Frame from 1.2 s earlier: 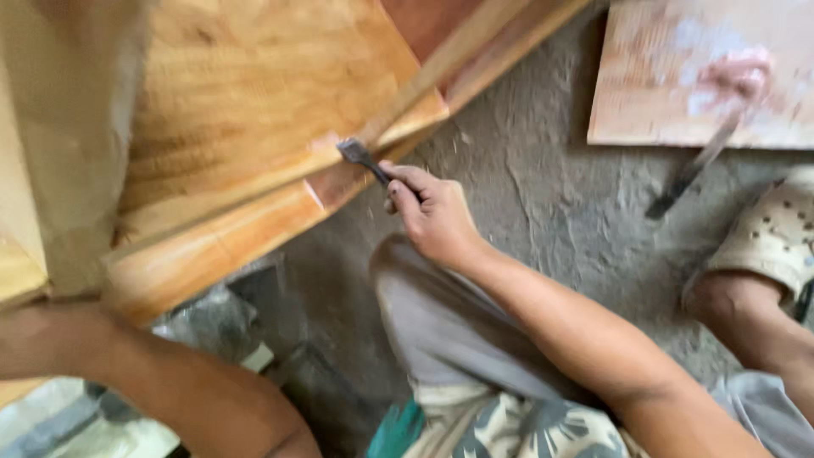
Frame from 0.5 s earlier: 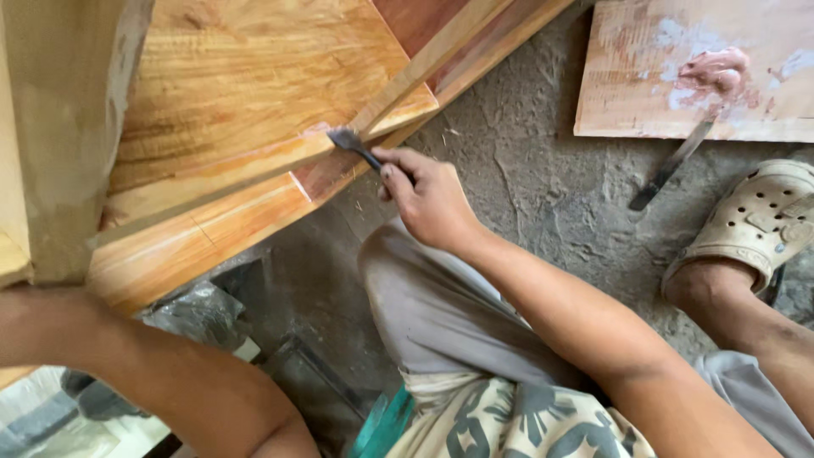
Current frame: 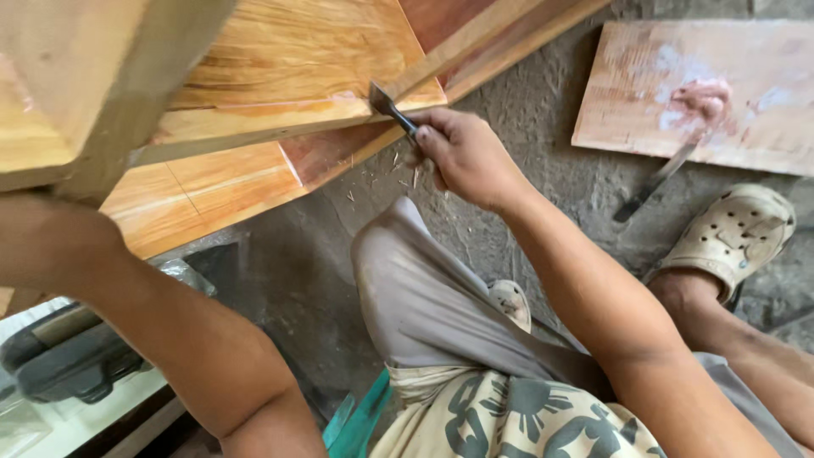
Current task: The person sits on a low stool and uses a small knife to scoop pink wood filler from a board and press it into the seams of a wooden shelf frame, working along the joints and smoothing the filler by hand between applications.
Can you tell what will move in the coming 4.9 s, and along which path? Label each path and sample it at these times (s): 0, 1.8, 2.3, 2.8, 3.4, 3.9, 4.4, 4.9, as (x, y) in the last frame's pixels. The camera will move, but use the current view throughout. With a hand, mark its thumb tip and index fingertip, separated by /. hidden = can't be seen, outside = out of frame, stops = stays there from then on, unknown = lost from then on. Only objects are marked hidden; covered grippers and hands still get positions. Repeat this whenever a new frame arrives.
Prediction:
small chisel with teal handle: (408, 126) (480, 192) stops
small knife with dark handle: (661, 176) (701, 175) (697, 162) (450, 135) (394, 149) (398, 144) (390, 143) (388, 143)
right hand: (425, 136)/(408, 123) (706, 164)/(710, 154) (706, 158)/(714, 146) (479, 157)/(466, 141) (412, 180)/(404, 149) (412, 181)/(403, 152) (401, 174)/(392, 144) (400, 180)/(389, 151)

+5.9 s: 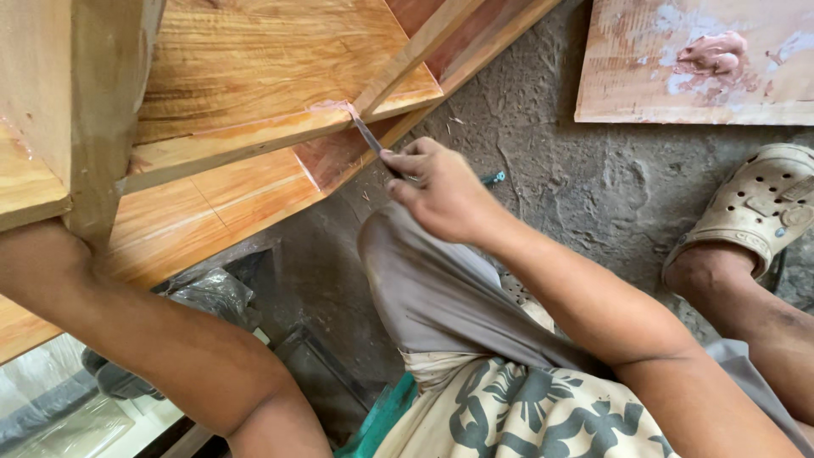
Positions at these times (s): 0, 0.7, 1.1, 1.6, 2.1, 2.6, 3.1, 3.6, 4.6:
small knife with dark handle: (378, 148) (373, 147) (379, 148) (372, 148) (380, 148) (392, 147) (367, 150) (386, 145) (393, 140)
left hand: (44, 192)/(38, 174) (49, 197)/(44, 178) (43, 197)/(44, 181) (45, 200)/(47, 176) (51, 203)/(48, 181) (41, 196)/(51, 175) (51, 195)/(50, 171) (55, 203)/(46, 176) (50, 211)/(52, 186)

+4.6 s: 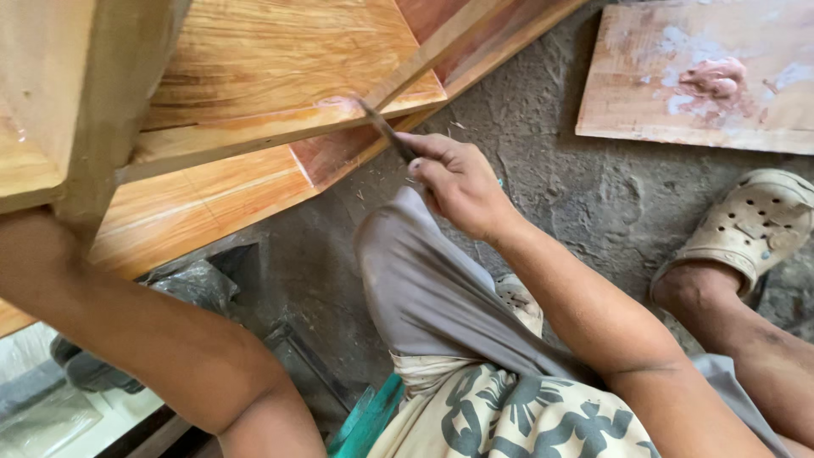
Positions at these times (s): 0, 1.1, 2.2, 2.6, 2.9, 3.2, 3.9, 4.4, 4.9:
small knife with dark handle: (397, 141) (375, 158) (386, 139) (374, 145) (374, 141) (363, 151) (358, 156) (382, 146) (356, 151)
left hand: (26, 193)/(29, 166) (34, 219)/(41, 193) (26, 191)/(31, 163) (25, 188)/(23, 161) (34, 187)/(35, 162) (42, 186)/(45, 162) (41, 189)/(48, 167) (50, 185)/(45, 167) (52, 145)/(8, 129)
right hand: (408, 173)/(385, 146) (402, 186)/(381, 156) (406, 171)/(383, 143) (406, 174)/(379, 142) (402, 172)/(376, 138) (395, 184)/(365, 147) (392, 183)/(363, 144) (411, 183)/(384, 148) (396, 189)/(365, 150)

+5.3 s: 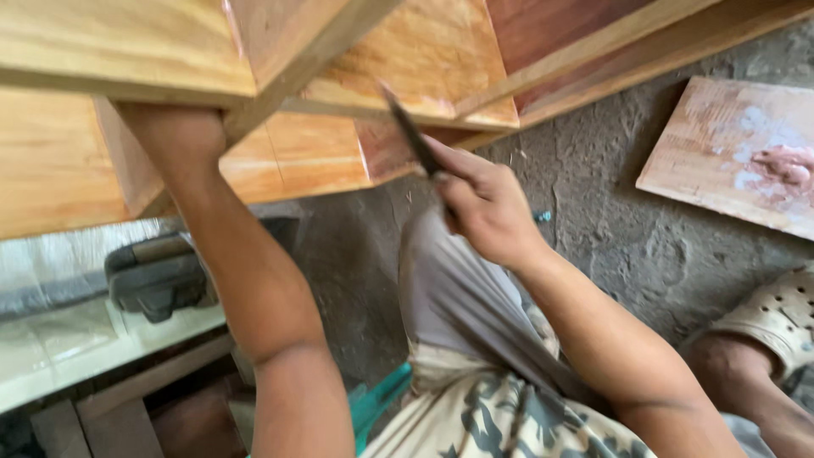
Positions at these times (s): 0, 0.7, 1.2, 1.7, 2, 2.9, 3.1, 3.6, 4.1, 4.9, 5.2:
small knife with dark handle: (417, 142) (410, 109) (412, 106) (406, 116) (400, 111) (408, 105) (418, 98) (421, 108) (403, 105) (393, 112) (420, 110)
left hand: (205, 60)/(147, 42) (231, 55)/(166, 30) (237, 63)/(177, 35) (229, 58)/(186, 44) (227, 59)/(178, 32) (230, 60)/(177, 30) (229, 62)/(178, 33) (229, 56)/(176, 25) (227, 56)/(170, 30) (231, 59)/(164, 29) (214, 54)/(140, 20)
right hand: (446, 181)/(425, 141) (441, 128)/(423, 107) (433, 128)/(415, 106) (433, 144)/(421, 111) (440, 143)/(423, 112) (436, 126)/(423, 101) (440, 123)/(428, 99) (440, 132)/(427, 94) (437, 145)/(420, 113) (437, 152)/(415, 123) (452, 148)/(434, 117)

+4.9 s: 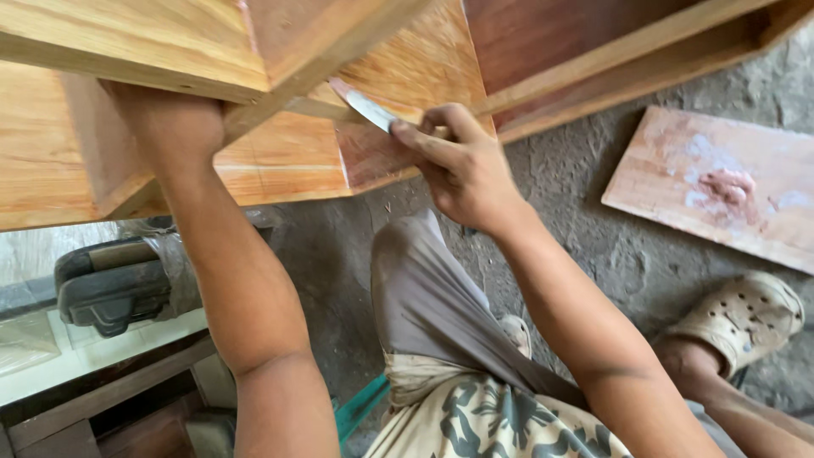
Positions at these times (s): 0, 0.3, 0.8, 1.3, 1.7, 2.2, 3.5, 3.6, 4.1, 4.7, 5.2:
small knife with dark handle: (384, 121) (409, 121) (395, 145) (385, 135) (389, 132) (400, 139) (386, 122) (401, 111) (395, 121) (362, 157) (365, 141)
left hand: (218, 60)/(149, 25) (199, 54)/(123, 14) (210, 56)/(136, 22) (213, 49)/(155, 26) (222, 53)/(158, 19) (208, 56)/(140, 28) (214, 65)/(167, 32) (210, 61)/(160, 39) (206, 58)/(161, 35) (208, 65)/(167, 46) (184, 67)/(136, 47)
right hand: (424, 162)/(406, 132) (438, 159)/(423, 128) (426, 181)/(412, 141) (420, 166)/(404, 123) (431, 170)/(416, 130) (418, 161)/(396, 127) (415, 137)/(400, 115) (417, 133)/(401, 110) (412, 144)/(405, 100) (379, 195)/(367, 164) (391, 166)/(372, 140)

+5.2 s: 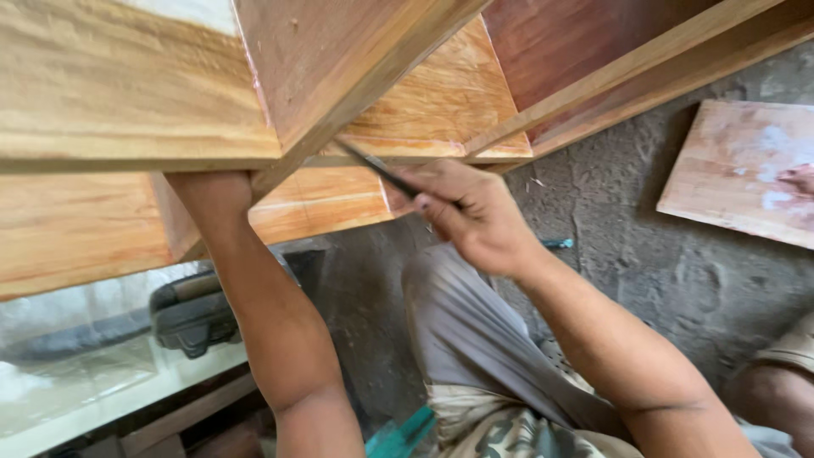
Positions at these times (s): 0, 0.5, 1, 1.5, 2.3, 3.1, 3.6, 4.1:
small knife with dark handle: (389, 177) (381, 158) (383, 141) (400, 143) (385, 142) (374, 173) (406, 169) (402, 173)
left hand: (236, 124)/(198, 112) (218, 127)/(177, 115) (224, 126)/(191, 116) (223, 125)/(177, 115) (225, 129)/(192, 114) (222, 128)/(185, 117) (220, 125)/(181, 112) (234, 125)/(193, 110)
right hand: (416, 198)/(396, 174) (416, 177)/(391, 152) (418, 159)/(389, 139) (436, 174)/(400, 146) (431, 164)/(392, 141) (413, 209)/(383, 177) (433, 199)/(413, 173) (420, 205)/(396, 166)

